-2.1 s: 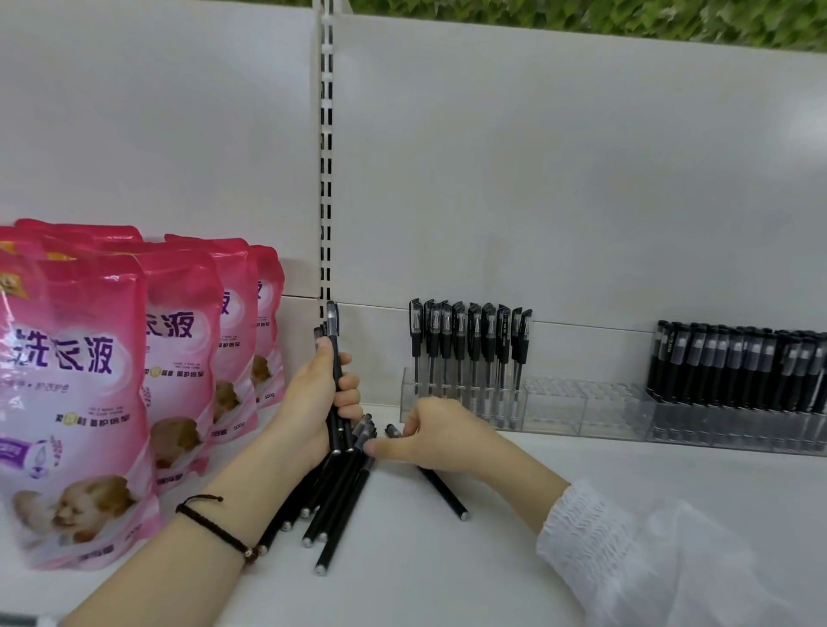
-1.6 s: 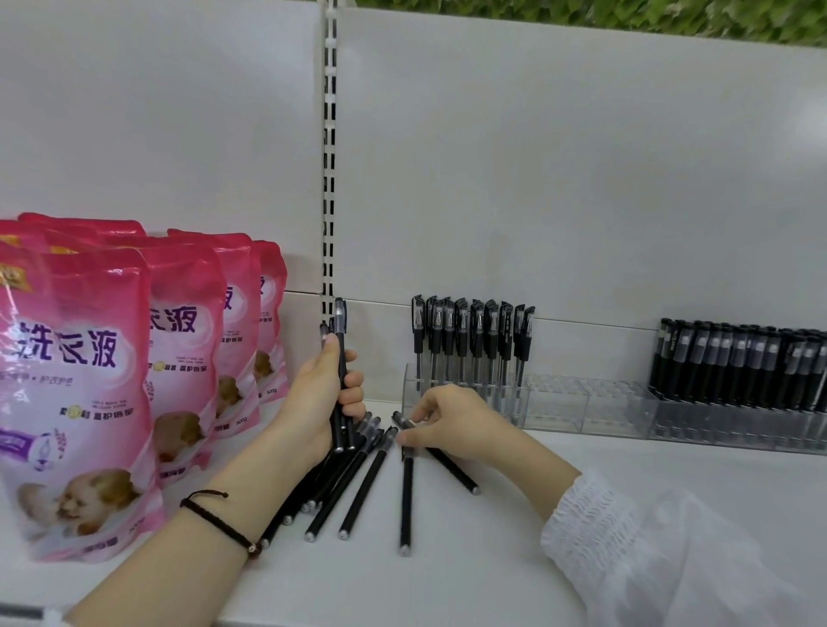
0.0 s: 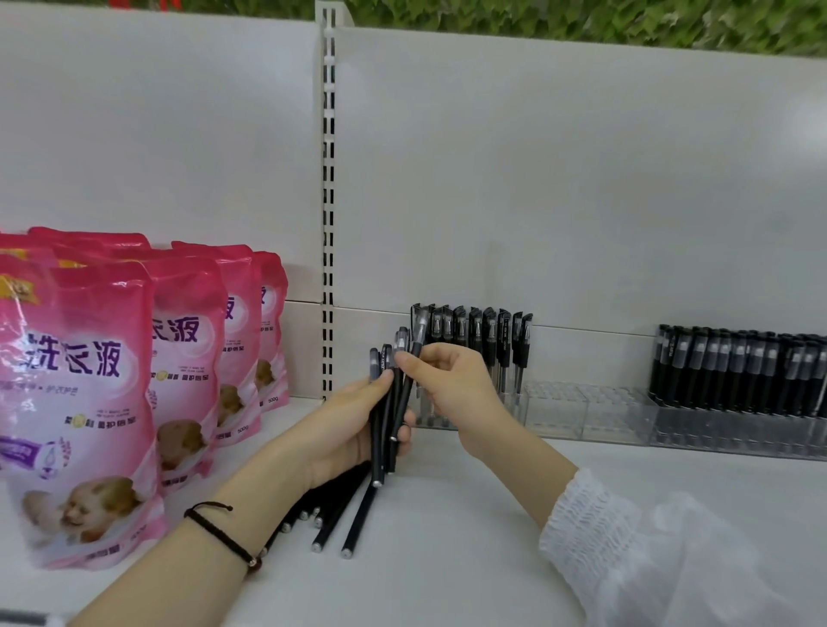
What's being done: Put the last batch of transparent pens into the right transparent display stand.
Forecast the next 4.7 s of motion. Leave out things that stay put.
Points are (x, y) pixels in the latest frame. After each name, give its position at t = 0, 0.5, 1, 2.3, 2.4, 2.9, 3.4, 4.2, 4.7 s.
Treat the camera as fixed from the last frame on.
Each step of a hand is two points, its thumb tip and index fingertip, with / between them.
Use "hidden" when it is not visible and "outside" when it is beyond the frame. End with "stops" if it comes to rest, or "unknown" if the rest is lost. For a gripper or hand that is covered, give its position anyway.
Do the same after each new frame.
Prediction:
bunch of black pens: (385, 407) (326, 364) (333, 370) (354, 389) (357, 395) (377, 408) (370, 418) (309, 376) (329, 380)
pair of black pens: (353, 504) (353, 496) (433, 482) (440, 444) (437, 432) (391, 435) hidden hidden hidden
pair of black pens: hidden hidden hidden hidden hidden hidden hidden (351, 473) (417, 465)
left hand: (397, 369)/(410, 391) (339, 321)/(334, 357) (351, 330)/(345, 359) (373, 368)/(388, 371) (375, 370)/(388, 379) (397, 375)/(409, 386) (398, 361)/(415, 381) (320, 308)/(324, 342) (356, 329)/(341, 350)
right hand: (396, 353)/(402, 364) (352, 443)/(388, 443) (396, 460)/(402, 430) (389, 399)/(403, 409) (396, 378)/(407, 390) (389, 380)/(397, 380) (383, 368)/(398, 378) (353, 447)/(380, 431) (387, 462)/(379, 427)

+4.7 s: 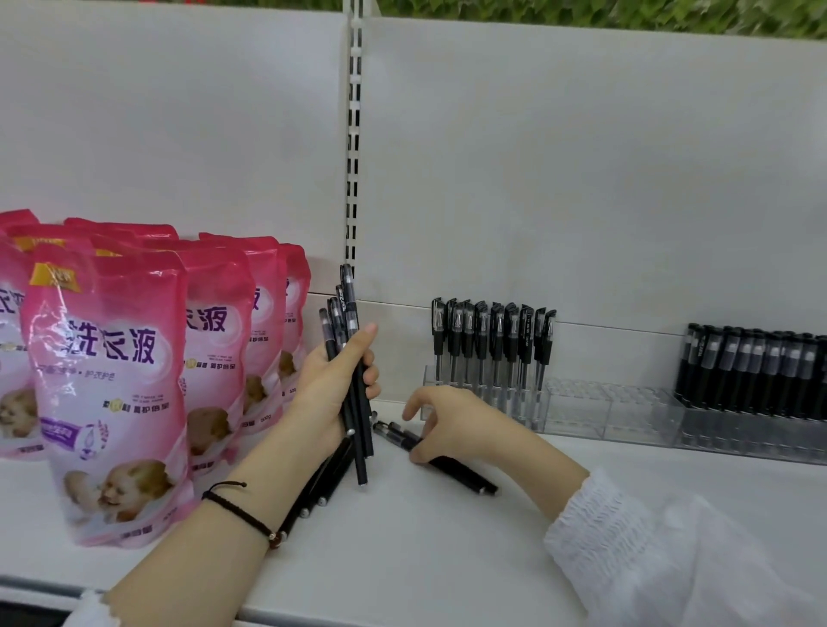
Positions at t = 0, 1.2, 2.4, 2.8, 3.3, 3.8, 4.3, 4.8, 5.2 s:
bunch of black pens: (351, 372) (373, 370) (397, 385) (350, 362) (319, 346) (336, 371) (354, 380) (323, 354) (310, 367)
pair of black pens: (437, 459) (407, 403) hidden hidden hidden hidden hidden hidden hidden
pair of black pens: hidden hidden hidden (340, 468) (339, 467) (430, 458) (399, 406) (356, 384) hidden
left hand: (378, 322)/(363, 343) (410, 347)/(395, 339) (437, 388)/(430, 356) (393, 349)/(375, 345) (359, 334)/(338, 334) (375, 341)/(363, 352) (383, 347)/(393, 360) (356, 330)/(351, 328) (343, 347)/(329, 344)
right hand: (406, 455)/(399, 420) (390, 380)/(398, 374) (414, 361)/(423, 361) (407, 371)/(415, 388) (326, 442)/(372, 433) (395, 461)/(406, 445) (380, 383)/(386, 387) (367, 382)/(369, 408) (320, 449)/(314, 455)

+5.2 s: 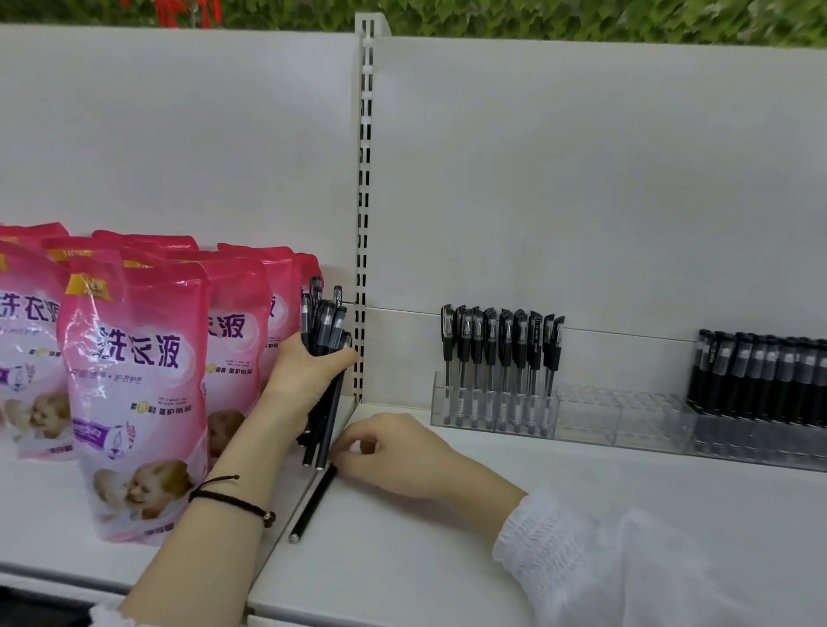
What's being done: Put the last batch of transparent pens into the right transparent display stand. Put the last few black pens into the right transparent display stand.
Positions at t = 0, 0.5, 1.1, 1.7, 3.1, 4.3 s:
bunch of black pens: (323, 372) (341, 389) (377, 383) (389, 381) outside outside
black pen: (319, 493) (394, 484) (416, 391) (414, 381) hidden hidden
left hand: (354, 353)/(341, 350) (380, 355)/(367, 356) (415, 368)/(405, 349) (421, 398)/(424, 383) outside outside
right hand: (333, 453)/(327, 459) (376, 461)/(376, 442) (416, 373)/(413, 360) (415, 368)/(418, 354) outside outside

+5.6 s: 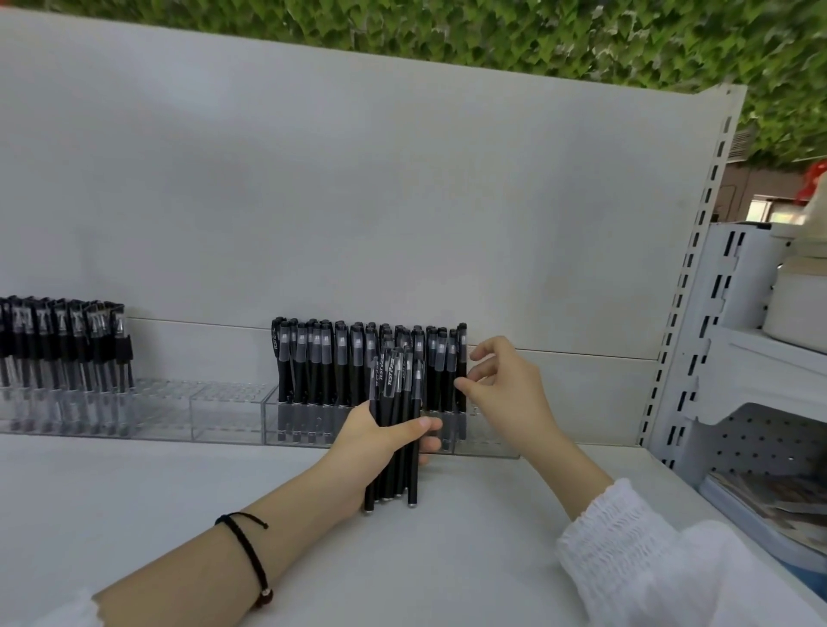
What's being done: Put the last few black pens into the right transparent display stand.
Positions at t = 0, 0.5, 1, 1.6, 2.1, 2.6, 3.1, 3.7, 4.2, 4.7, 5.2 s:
black pen: (415, 434) (426, 424) (460, 371) (481, 372) (472, 388) (494, 356) (494, 350) (479, 367) (477, 382) (477, 382) hidden
black pen: hidden hidden hidden hidden hidden hidden hidden (420, 419) (427, 401) (494, 340) (480, 381)
left hand: (429, 419)/(429, 412) (435, 413)/(434, 404) (423, 408)/(427, 398) (426, 411)/(424, 401) (420, 410)/(418, 400) (422, 410)/(422, 401) (422, 409)/(424, 404) (423, 408)/(423, 400) (422, 407)/(419, 395) (424, 409)/(427, 401) (425, 410)/(426, 391)
right hand: (459, 377)/(469, 359) (434, 368)/(440, 381) (463, 335)/(459, 342) (482, 340)/(476, 345) (469, 357)/(479, 345) (501, 330)/(509, 311) (499, 329)/(506, 313) (476, 349)/(480, 337) (457, 352)/(466, 377) (506, 320)/(501, 320) (480, 359)/(479, 361)

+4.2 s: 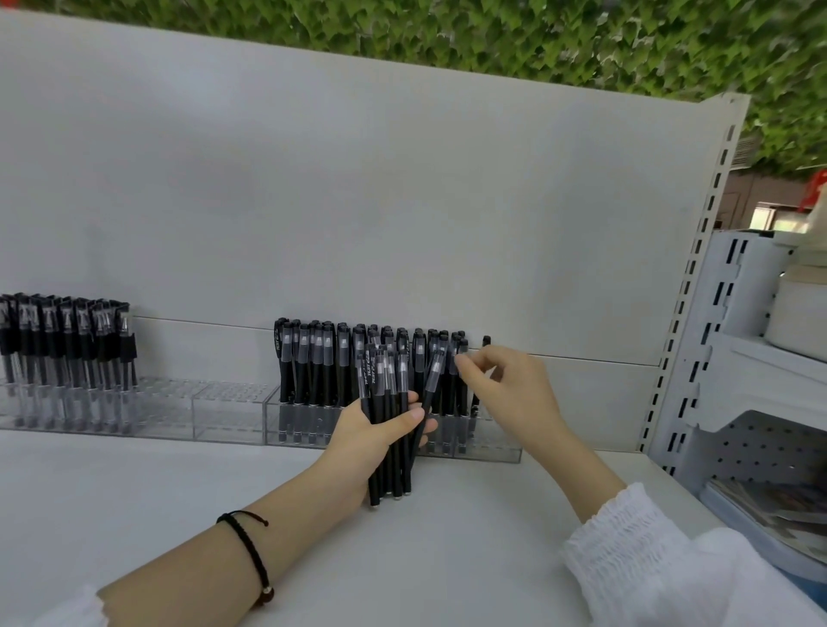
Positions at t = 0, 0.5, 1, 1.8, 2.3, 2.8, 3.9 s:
black pen: (428, 403) (495, 344) (481, 385) hidden hidden hidden hidden
black pen: hidden hidden (413, 421) (432, 422) (514, 344) (487, 381) hidden
left hand: (423, 410)/(420, 397) (425, 412)/(428, 403) (425, 413)/(427, 394) (427, 417)/(428, 404) (421, 402)/(426, 413) (424, 407)/(422, 418) (416, 401)/(427, 396)
right hand: (459, 355)/(467, 381) (508, 324)/(502, 324) (481, 363)/(481, 364) (432, 382)/(438, 389) (523, 319)/(524, 317) (484, 352)/(490, 358) (529, 309)/(520, 319)

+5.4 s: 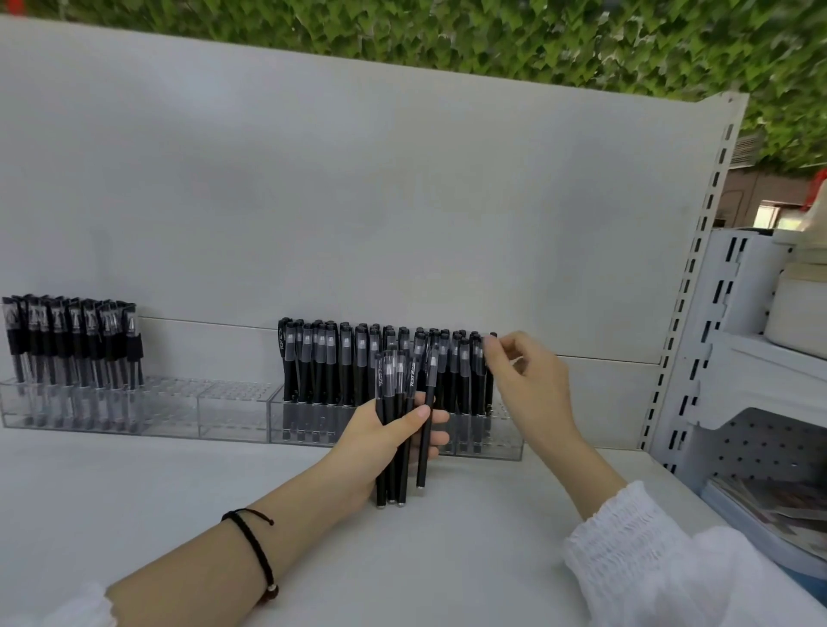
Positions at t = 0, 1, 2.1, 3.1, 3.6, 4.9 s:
black pen: (426, 420) (504, 364) hidden hidden hidden hidden
black pen: hidden hidden (519, 354) (501, 390) stops
black pen: hidden hidden (404, 398) (439, 410) (548, 339) (506, 389)
left hand: (426, 406)/(433, 398) (418, 399)/(412, 403) (410, 385)/(426, 393) (435, 411)/(440, 395) (422, 400)/(433, 388) (414, 401)/(417, 396)
right hand: (486, 335)/(484, 359) (511, 339)/(509, 331) (533, 322)/(531, 318) (445, 370)/(448, 386) (560, 312)/(551, 320) (513, 381)/(508, 386)

